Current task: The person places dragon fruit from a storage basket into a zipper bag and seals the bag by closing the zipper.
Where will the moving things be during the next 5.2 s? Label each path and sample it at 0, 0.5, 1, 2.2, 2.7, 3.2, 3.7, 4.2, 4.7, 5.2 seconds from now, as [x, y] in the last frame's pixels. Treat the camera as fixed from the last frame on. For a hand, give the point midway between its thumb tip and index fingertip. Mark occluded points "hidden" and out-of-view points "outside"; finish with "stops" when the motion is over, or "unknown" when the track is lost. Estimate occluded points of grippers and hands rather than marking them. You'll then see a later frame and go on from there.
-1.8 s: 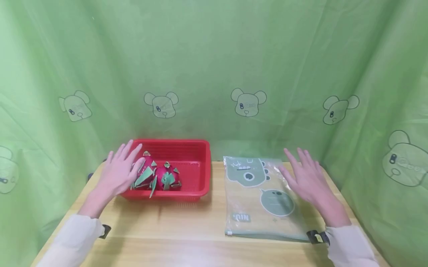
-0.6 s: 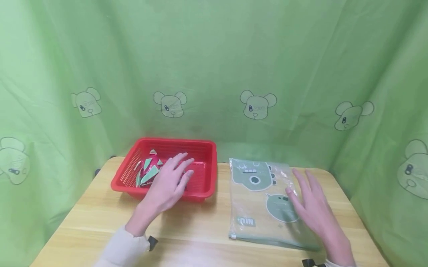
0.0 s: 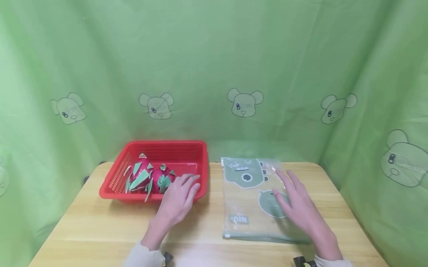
translucent zipper bag with green cartoon print: [257, 199] [257, 199] [257, 199] [257, 197] [256, 195] [255, 188] [256, 184] [264, 182] [278, 175] [291, 175]
left hand: [211, 182] [213, 189] stops
right hand: [284, 179] [279, 186] [269, 200] [270, 222] [268, 212] [273, 197] [280, 184] [293, 175] [313, 168] [341, 166]

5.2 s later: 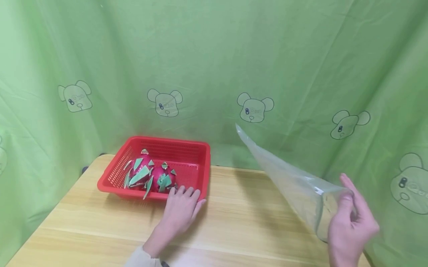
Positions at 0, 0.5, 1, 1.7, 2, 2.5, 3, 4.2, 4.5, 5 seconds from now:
translucent zipper bag with green cartoon print: [298, 187] [305, 183] [324, 171] [294, 165] [293, 169] [288, 168] [274, 173] [258, 185] [257, 181] [255, 178]
left hand: [213, 197] [212, 197] [213, 197] [213, 195] [214, 196] [236, 191] [268, 173] [238, 166] [239, 163] [240, 167]
right hand: [352, 183] [364, 184] [376, 179] [332, 169] [334, 170] [329, 171] [309, 171] [301, 155] [289, 154] [288, 152]

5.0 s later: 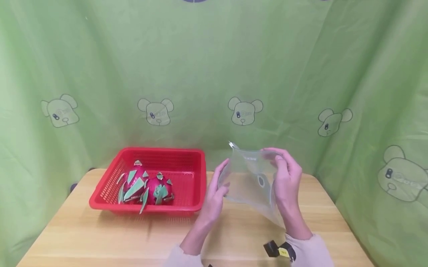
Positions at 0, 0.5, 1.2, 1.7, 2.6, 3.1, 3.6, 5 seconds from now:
translucent zipper bag with green cartoon print: [253, 180] [255, 184] [259, 178] [266, 172] [264, 174] stops
left hand: [237, 171] [232, 170] [241, 167] [229, 167] [184, 180] [178, 186] [174, 189] [164, 190]
right hand: [282, 152] [286, 150] [290, 148] [298, 147] [295, 150] [296, 150] stops

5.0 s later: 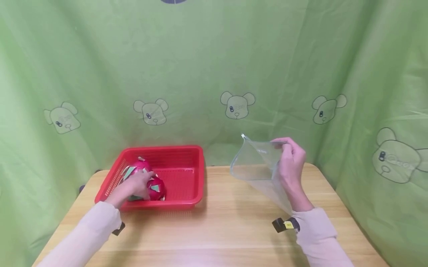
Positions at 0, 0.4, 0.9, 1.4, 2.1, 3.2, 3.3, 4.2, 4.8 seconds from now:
pink dragon fruit with green scales: [154, 188] [156, 188] [155, 188] [153, 177] [147, 163] [137, 157] [135, 156] [139, 157] [147, 160]
left hand: [164, 186] [166, 187] [165, 185] [164, 174] [155, 161] [140, 157] [138, 158] [137, 160] [144, 162]

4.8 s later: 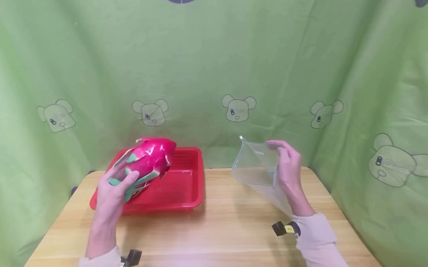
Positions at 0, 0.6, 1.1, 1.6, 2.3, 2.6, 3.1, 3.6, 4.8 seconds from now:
translucent zipper bag with green cartoon print: [259, 171] [257, 172] [255, 173] [254, 174] [254, 175] [253, 175] [252, 175] [256, 179] [269, 191]
pink dragon fruit with green scales: [149, 161] [159, 161] [167, 163] [178, 166] [193, 168] [199, 169] [208, 169] [220, 171] [233, 180]
left hand: [145, 163] [154, 164] [162, 166] [175, 168] [189, 168] [195, 169] [203, 167] [216, 169] [236, 178]
right hand: [284, 144] [281, 145] [278, 147] [277, 148] [277, 148] [276, 150] [276, 151] [273, 154] [262, 161]

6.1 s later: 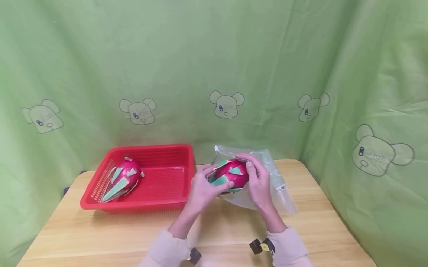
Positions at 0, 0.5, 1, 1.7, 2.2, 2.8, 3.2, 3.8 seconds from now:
translucent zipper bag with green cartoon print: [264, 178] [266, 178] [262, 173] [269, 175] [264, 173] [263, 172] [258, 179] [256, 184]
pink dragon fruit with green scales: [230, 176] [231, 177] [228, 172] [233, 176] [230, 174] [231, 173] [235, 179] [237, 183]
left hand: [236, 173] [237, 172] [235, 167] [240, 172] [238, 165] [239, 165] [240, 171] [242, 178]
right hand: [251, 158] [252, 159] [252, 164] [256, 163] [255, 167] stops

